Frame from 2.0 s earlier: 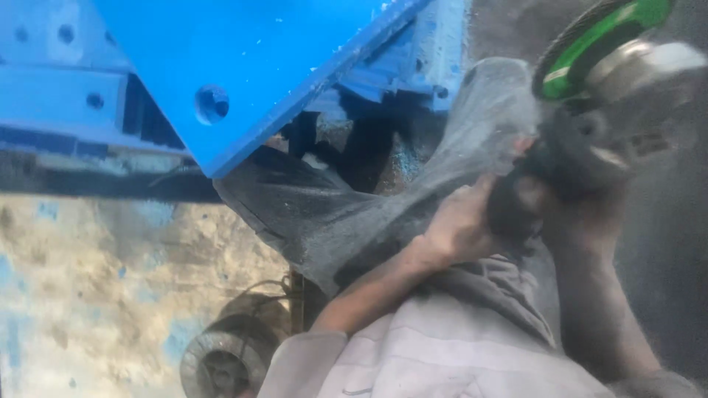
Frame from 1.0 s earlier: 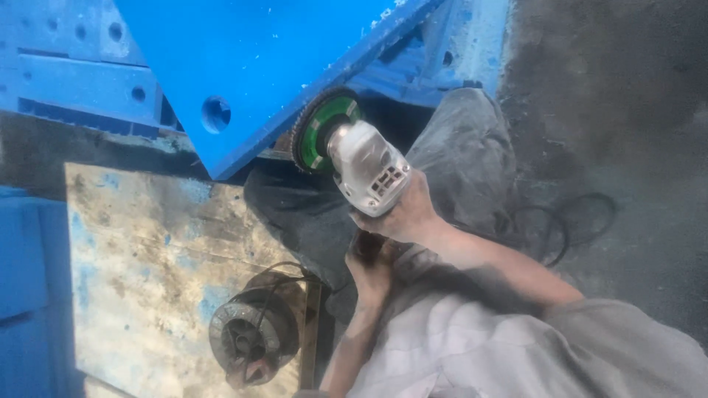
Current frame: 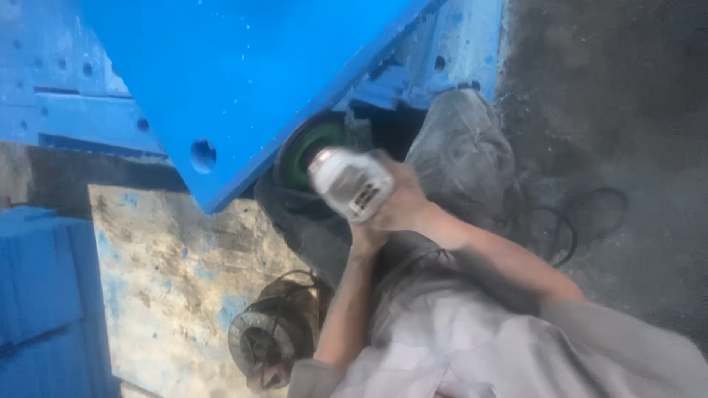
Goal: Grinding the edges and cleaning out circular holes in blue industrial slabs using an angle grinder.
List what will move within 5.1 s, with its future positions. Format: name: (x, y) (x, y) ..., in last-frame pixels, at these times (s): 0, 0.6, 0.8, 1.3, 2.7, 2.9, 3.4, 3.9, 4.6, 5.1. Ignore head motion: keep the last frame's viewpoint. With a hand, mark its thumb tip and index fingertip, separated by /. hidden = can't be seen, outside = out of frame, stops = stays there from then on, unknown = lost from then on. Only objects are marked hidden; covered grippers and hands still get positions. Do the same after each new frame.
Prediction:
angle grinder with green disc: (345, 182) (394, 139) (367, 169) (413, 124) (464, 62) (453, 81) (401, 122) (291, 230) (246, 292) (274, 262)
left hand: (393, 209)/(379, 188) (405, 202)/(389, 178) (407, 201)/(394, 179) (403, 190)/(394, 161) (469, 156)/(427, 108) (477, 157)/(443, 106) (412, 189)/(399, 162) (354, 236)/(333, 218) (325, 273)/(302, 251) (323, 253)/(321, 236)
right hand: (354, 204)/(365, 161) (366, 192)/(376, 152) (365, 206)/(378, 148) (382, 182)/(393, 138) (430, 137)/(444, 79) (439, 128)/(462, 60) (386, 174)/(403, 120) (302, 258)/(297, 221) (256, 327)/(236, 286) (269, 308)/(257, 271)

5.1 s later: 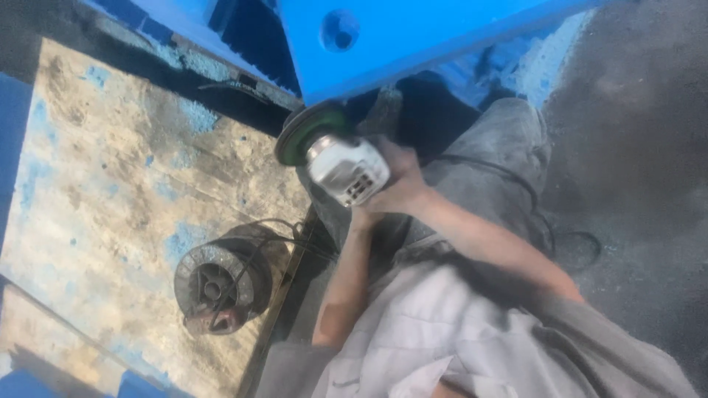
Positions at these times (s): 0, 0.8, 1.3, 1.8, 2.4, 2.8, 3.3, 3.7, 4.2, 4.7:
angle grinder with green disc: (343, 166) (549, 85) (353, 168) outside (701, 165) outside (665, 167) (492, 184) (440, 199) (523, 126)
blue slab with corner holes: (404, 24) (404, 24) (404, 24) (404, 24) outside outside outside outside stops
left hand: (377, 186)/(375, 170) (488, 149)/(480, 102) (450, 178)/(443, 154) (591, 153)/(600, 99) (307, 87)/(330, 58) (540, 75)/outside (451, 52)/(475, 36) (485, 240)/(472, 185) (459, 237)/(447, 195) (511, 199)/(483, 134)
right hand: (356, 200)/(364, 152) (480, 133)/(508, 96) (387, 191)/(395, 138) outside (683, 178)/(688, 151) (694, 173)/outside (613, 211)/(633, 161) (492, 225)/(512, 158) (499, 240)/(462, 178) (492, 177)/(503, 128)

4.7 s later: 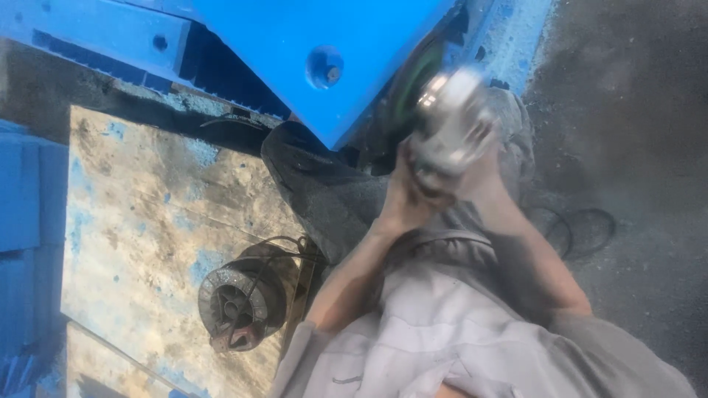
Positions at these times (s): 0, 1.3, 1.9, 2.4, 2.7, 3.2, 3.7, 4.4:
angle grinder with green disc: (446, 124) (383, 183) (416, 146) (454, 101) (439, 127) (506, 43) (568, 2) outside
left hand: (453, 194)/(415, 135) (427, 194)/(409, 151) (439, 198)/(430, 168) (432, 161)/(440, 140) (450, 183)/(450, 155) (502, 147)/(476, 84) (529, 121)/(496, 53) (546, 105)/(515, 35)
right hand: (415, 178)/(424, 129) (390, 218)/(389, 171) (408, 185)/(420, 128) (429, 160)/(450, 100) (424, 169)/(443, 95) (455, 117)/(500, 45) (506, 70)/(535, 14) (513, 39)/outside

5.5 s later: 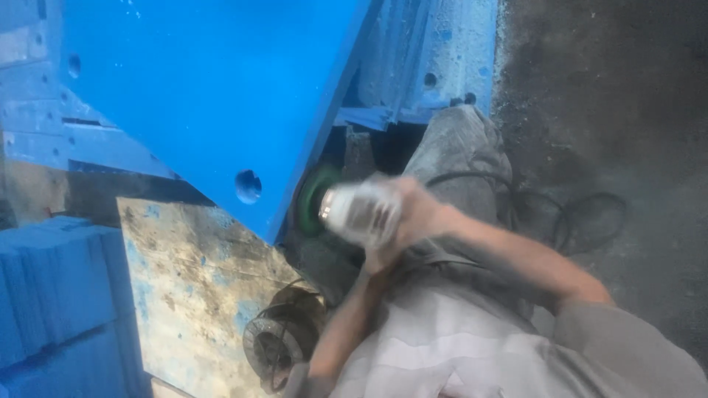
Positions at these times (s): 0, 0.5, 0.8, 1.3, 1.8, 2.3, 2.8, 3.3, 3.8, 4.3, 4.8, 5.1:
angle grinder with green disc: (354, 212) outside (373, 183) (394, 231) (631, 185) (604, 146) (607, 108) (601, 128) (413, 183) (413, 164) (542, 138) (536, 145)
blue slab with corner holes: (216, 72) (216, 72) (216, 72) (216, 72) (330, 81) (209, 193) (204, 111) (334, 57) (298, 55) (298, 55) outside (247, 22)
left hand: (382, 210)/(400, 190) (529, 76)/(466, 8) (415, 226)/(369, 182) (356, 285)/(329, 258) (431, 24)/outside (290, 216)/(282, 201) (183, 202)/(171, 183) (250, 63)/(257, 20) (418, 256)/(401, 209) (378, 233)/(357, 202) (298, 163)/(283, 102) (165, 188)/(145, 136)
right hand: (373, 238)/(360, 198) outside (415, 185)/(380, 167) (372, 281)/(363, 241) (615, 223)/(615, 191) (622, 152)/(597, 140) (584, 142)/(577, 116) (561, 178)/(565, 142) (414, 237)/(409, 186) (412, 220)/(412, 177) (515, 168)/(517, 136) (512, 174)/(514, 140)

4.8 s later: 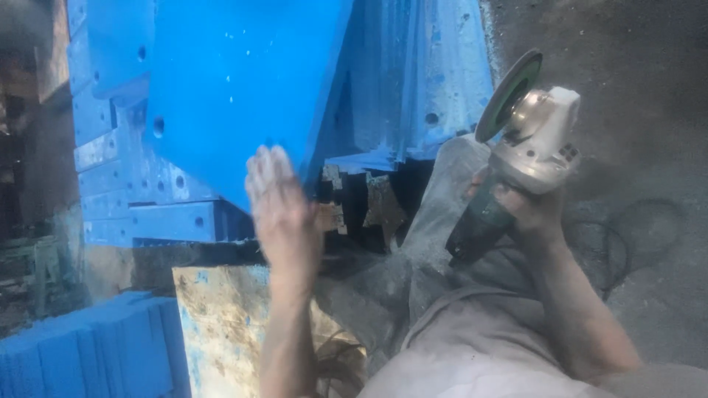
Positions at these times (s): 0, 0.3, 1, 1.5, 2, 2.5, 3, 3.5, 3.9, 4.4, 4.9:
angle grinder with green disc: (522, 155) (523, 160) (495, 159) (512, 153) (590, 160) (640, 117) (599, 124) (608, 90) (560, 94) stops
blue slab with corner holes: (243, 77) (250, 90) (267, 98) (298, 77) (298, 77) (298, 77) (298, 77) (298, 77) (298, 77) (298, 77) (225, 126)
left hand: (299, 203)/(275, 156) (196, 235)/(176, 195) (330, 184)/(291, 142) (465, 285)/(459, 248) (502, 285)/(503, 248) (599, 236)/(592, 221) (527, 216)/(529, 189) (343, 242)/(350, 225) (330, 232)/(335, 206) (321, 204)/(280, 195) (388, 177)/(353, 155)
right hand: (495, 188)/(494, 157) (498, 192)/(497, 159) (476, 217)/(481, 171) (504, 202)/(483, 171) (577, 187)/(537, 167) (616, 150)/(568, 144) (590, 154)/(579, 155) (599, 122)/(611, 115) (562, 160)/(591, 137) (558, 153)/(568, 138) (365, 95)/(344, 72)

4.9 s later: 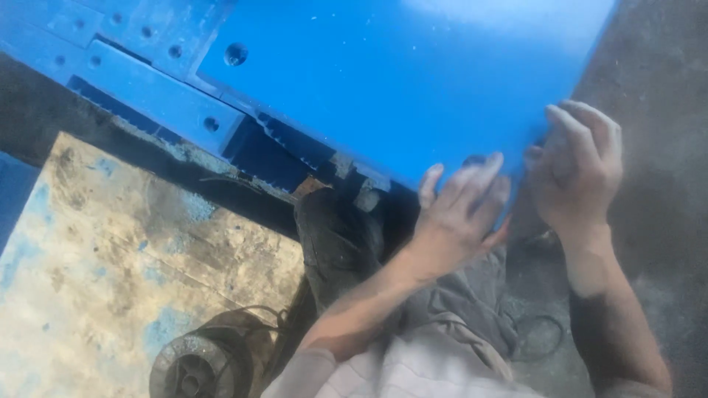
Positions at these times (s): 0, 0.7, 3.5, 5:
blue slab with corner holes: (415, 66) (395, 17) hidden hidden
blue slab with corner holes: hidden (435, 124) hidden (409, 113)
left hand: (501, 217)/(501, 182) (262, 128)/(239, 116) unknown
right hand: (534, 144)/(551, 117) (484, 72)/(494, 36) (512, 239)/(512, 227) (516, 256)/(516, 244)

